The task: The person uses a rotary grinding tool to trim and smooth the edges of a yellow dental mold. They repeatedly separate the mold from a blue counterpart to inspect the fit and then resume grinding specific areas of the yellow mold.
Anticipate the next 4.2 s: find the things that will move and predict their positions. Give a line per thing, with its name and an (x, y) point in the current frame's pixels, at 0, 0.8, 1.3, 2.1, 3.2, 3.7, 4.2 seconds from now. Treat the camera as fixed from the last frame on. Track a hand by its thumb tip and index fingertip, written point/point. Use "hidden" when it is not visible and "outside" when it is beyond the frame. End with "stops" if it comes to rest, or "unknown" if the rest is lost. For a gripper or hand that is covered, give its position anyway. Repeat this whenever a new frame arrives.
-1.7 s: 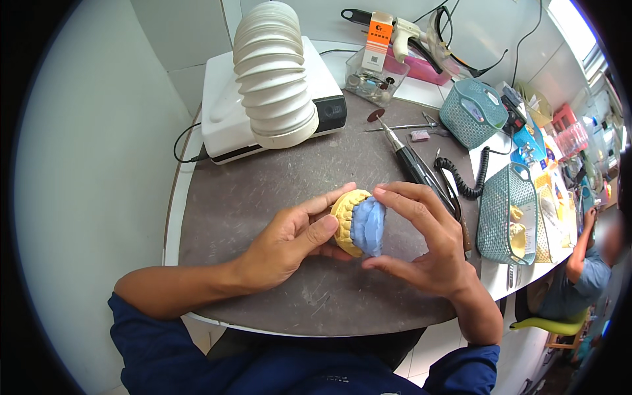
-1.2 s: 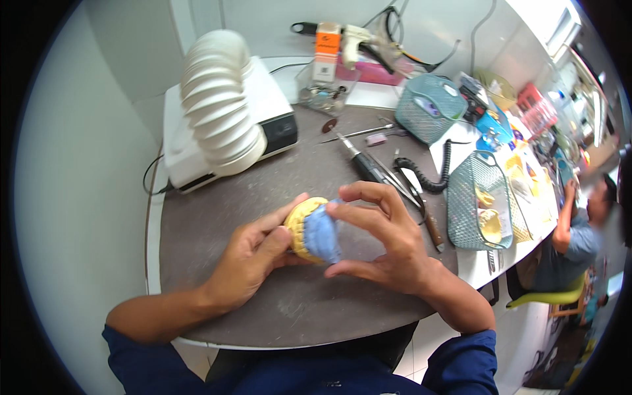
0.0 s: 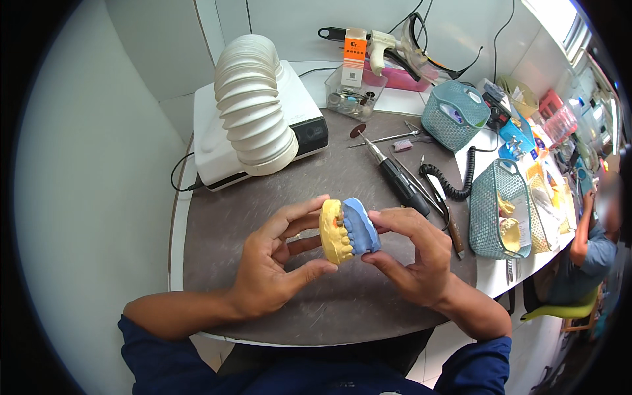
yellow dental mold: (334, 232) (329, 235) (330, 259) (329, 272) (336, 270) (347, 275) (345, 272)
blue dental mold: (359, 227) (356, 227) (339, 236) (336, 246) (338, 244) (348, 245) (344, 242)
left hand: (333, 269)/(324, 197) (335, 274)/(321, 194) (348, 283)/(313, 223) (347, 294)/(316, 231) (347, 287)/(339, 218) (338, 280)/(334, 230) (331, 276)/(330, 232)
right hand: (363, 260)/(374, 212) (359, 271)/(365, 218) (352, 265)/(354, 218) (357, 271)/(348, 229) (359, 275)/(353, 233) (354, 289)/(375, 232) (355, 273)/(360, 229)

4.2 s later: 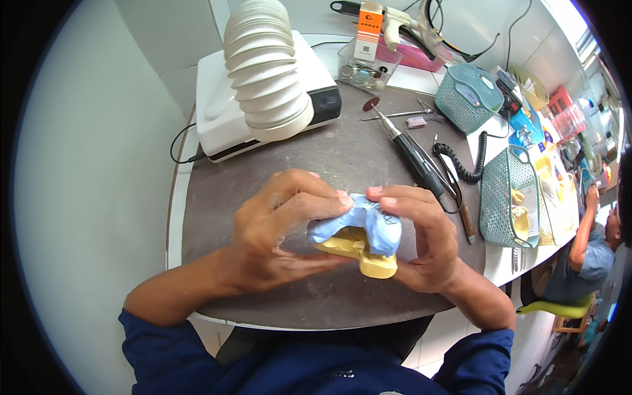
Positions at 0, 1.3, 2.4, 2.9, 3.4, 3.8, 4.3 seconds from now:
yellow dental mold: (359, 251) (365, 266) (358, 251) (367, 231) (356, 228) (335, 202) (347, 212)
blue dental mold: (359, 218) (359, 231) (361, 215) (377, 202) (365, 203) (396, 174) (390, 187)
left hand: (342, 255)/(347, 207) (353, 269)/(347, 219) (344, 259)/(347, 198) (361, 276)/(348, 208) (357, 245)/(353, 205) (337, 225)/(334, 189) (347, 243)/(329, 162)
right hand: (368, 253)/(380, 205) (357, 272)/(386, 214) (362, 268)/(385, 204) (382, 239)/(378, 183) (373, 242)/(365, 193) (391, 194)/(390, 167) (409, 146)/(412, 127)

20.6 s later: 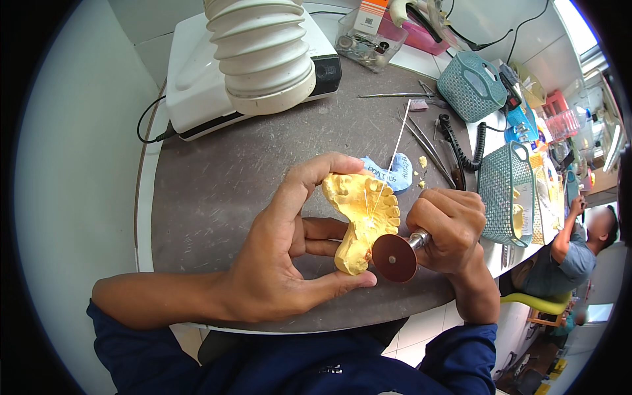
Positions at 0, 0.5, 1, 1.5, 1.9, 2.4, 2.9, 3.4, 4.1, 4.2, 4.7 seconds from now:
yellow dental mold: (365, 219) (365, 219) (365, 220) (366, 220) (364, 220) (364, 217) (362, 223) (365, 203) (372, 201) (371, 201) hidden
rotary grinding tool with brown disc: (427, 236) (429, 233) (426, 237) (429, 234) (427, 236) (431, 233) (444, 228) (435, 225) (428, 220) stops
left hand: (366, 281)/(353, 156) (365, 281)/(349, 158) (367, 282)/(351, 157) (365, 283)/(350, 159) (365, 283)/(350, 159) (366, 285)/(349, 159) (360, 281)/(357, 169) (368, 266)/(345, 146) (368, 230)/(356, 157) (369, 231)/(356, 156) unknown
right hand: (375, 248)/(427, 230) (375, 243)/(429, 228) (375, 248)/(429, 229) (375, 243)/(430, 228) (374, 248)/(429, 230) (376, 244)/(430, 228) (386, 231)/(435, 222) (380, 235)/(429, 221) (375, 240)/(425, 221) (375, 241)/(425, 221) (372, 245)/(420, 221)

